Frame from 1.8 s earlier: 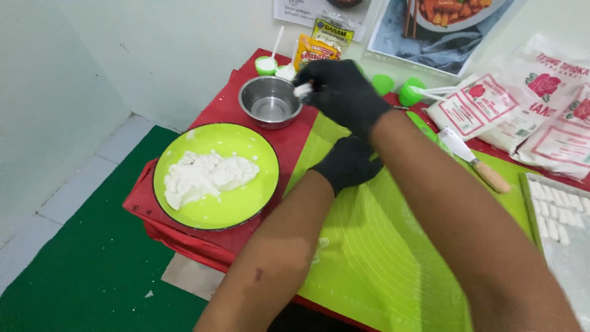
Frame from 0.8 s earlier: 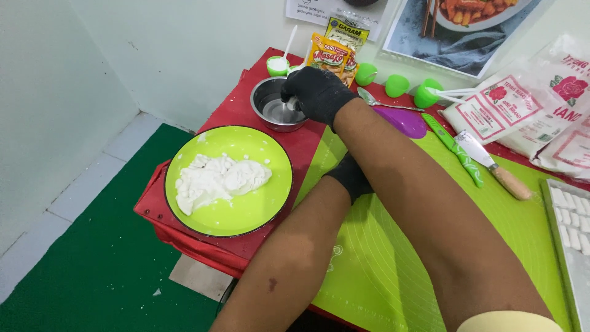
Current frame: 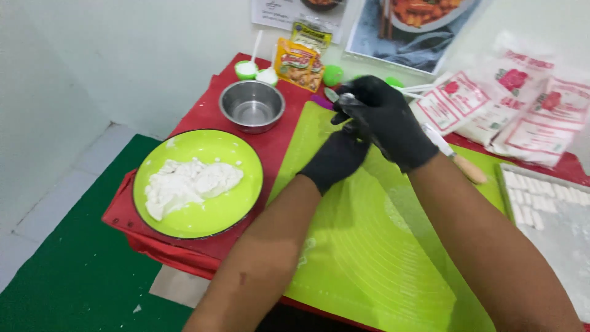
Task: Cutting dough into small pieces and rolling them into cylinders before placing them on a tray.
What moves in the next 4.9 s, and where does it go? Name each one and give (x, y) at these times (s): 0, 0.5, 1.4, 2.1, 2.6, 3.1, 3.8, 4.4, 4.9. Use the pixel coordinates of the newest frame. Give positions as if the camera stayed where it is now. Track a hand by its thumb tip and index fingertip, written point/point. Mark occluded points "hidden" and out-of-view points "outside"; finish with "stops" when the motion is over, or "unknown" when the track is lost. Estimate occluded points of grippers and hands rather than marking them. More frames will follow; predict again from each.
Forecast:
small piece of white dough: (347, 99) (364, 130) (394, 182) (417, 216) hidden hidden hidden hidden (434, 225)
left hand: (370, 136)/(366, 139) (344, 103)/(371, 96) (349, 104)/(357, 90) (353, 105)/(368, 94) (368, 137)/(401, 106) (343, 104)/(369, 92) (349, 105)/(362, 92) (328, 97)/(336, 80) (341, 103)/(349, 89)
right hand: (337, 95)/(336, 88) (379, 122)/(374, 87) (384, 181)/(377, 172) (416, 228)/(408, 198) (354, 176)/(350, 126) (418, 231)/(397, 202) (389, 225)/(383, 183) (357, 147)/(343, 125) (452, 263)/(445, 221)

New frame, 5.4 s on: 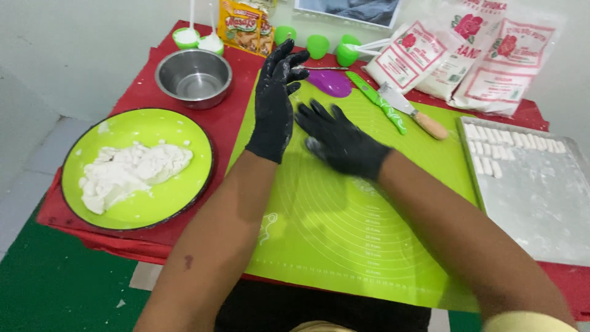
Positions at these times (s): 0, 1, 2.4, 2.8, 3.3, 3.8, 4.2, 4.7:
left hand: (283, 63)/(290, 44) (279, 62)/(286, 42) (277, 60)/(283, 38) (278, 61)/(284, 39) (268, 56)/(270, 32) (281, 60)/(283, 36) (276, 58)/(280, 37) (272, 55)/(274, 33)
right hand: (309, 144)/(296, 115) (401, 213)/(395, 170) (410, 223)/(400, 179) (312, 155)/(299, 123) (311, 124)/(297, 86) (395, 223)/(385, 185) (314, 168)/(302, 133) (302, 137)/(296, 100)

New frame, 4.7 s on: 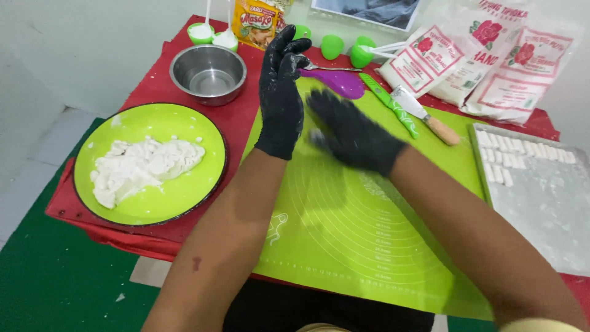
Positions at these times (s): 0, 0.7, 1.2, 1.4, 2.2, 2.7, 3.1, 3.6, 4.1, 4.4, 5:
small piece of white dough: hidden hidden hidden hidden hidden (330, 131) (365, 166) (346, 147) (329, 131) (349, 151) (363, 175)
right hand: (314, 137)/(310, 100) (365, 238)/(359, 179) (313, 137)/(308, 94) (335, 193)/(329, 138) (337, 191)/(332, 144) (316, 114)/(309, 82) (396, 221)/(384, 177) (327, 174)/(319, 133) (311, 104)/(298, 76) (360, 205)/(348, 158) (357, 209)/(356, 158)

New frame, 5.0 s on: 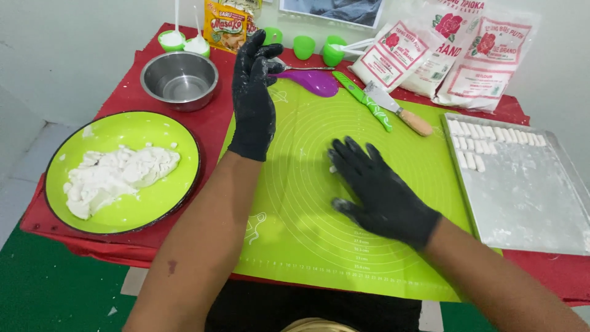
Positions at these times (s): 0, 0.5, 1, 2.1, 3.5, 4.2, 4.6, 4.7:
small piece of white dough: (336, 168) (304, 131) (319, 146) hidden hidden (318, 141) (338, 159) (338, 159)
right hand: (333, 202)/(329, 153) (271, 94)/(261, 77) (330, 192)/(319, 143) (286, 117)/(274, 90) (299, 152)/(293, 118) (328, 177)/(316, 134) (372, 215)/(367, 166) (357, 214)/(356, 161)

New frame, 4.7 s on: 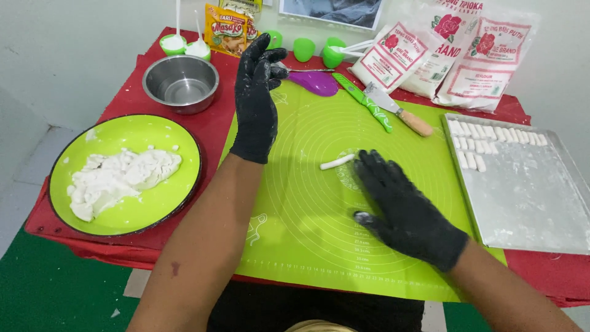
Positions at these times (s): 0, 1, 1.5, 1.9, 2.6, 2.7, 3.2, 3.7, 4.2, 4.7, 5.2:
small piece of white dough: (337, 161) (311, 135) (340, 168) (330, 156) (315, 139) (308, 143) (333, 157) (317, 150) (309, 130) (330, 154) (319, 152)
right hand: (357, 216)/(355, 164) (307, 153)/(300, 117) (375, 223)/(370, 174) (314, 175)/(312, 133) (302, 99)/(293, 65) (308, 138)/(300, 103) (366, 201)/(358, 154) (310, 166)/(304, 127) (304, 105)/(293, 79) (369, 208)/(357, 162) (319, 181)/(315, 138)

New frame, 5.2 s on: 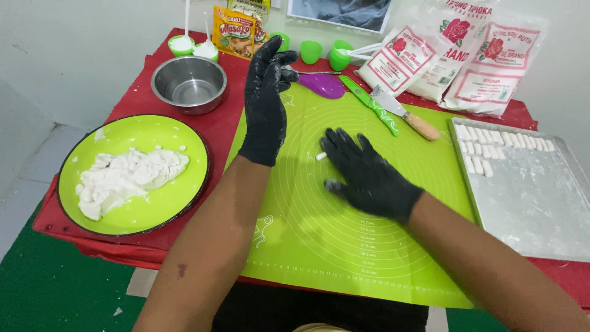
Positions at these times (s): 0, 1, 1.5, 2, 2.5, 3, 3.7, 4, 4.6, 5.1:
small piece of white dough: (326, 154) (328, 141) stops
metal scraper with wooden handle: (406, 115) (408, 114) (421, 103) (405, 119) (389, 107) (374, 111) (368, 112) (362, 107) (397, 114) (406, 118)
left hand: (274, 62)/(280, 41) (326, 112)/(328, 91) (319, 133)/(328, 118) (319, 130)/(326, 116) (320, 130)/(326, 120) (322, 131)/(327, 121) (321, 132)/(327, 121) (321, 131)/(328, 121) (329, 125)/(334, 120) (333, 124)/(339, 117)
right hand: (326, 183)/(323, 139) (416, 132)/(415, 117) (438, 106)/(434, 105) (402, 104)/(415, 104) (392, 103)/(395, 105) (373, 103)/(376, 105) (360, 101)/(372, 108) (354, 96)/(365, 106) (405, 91)/(402, 102) (412, 92)/(409, 109)

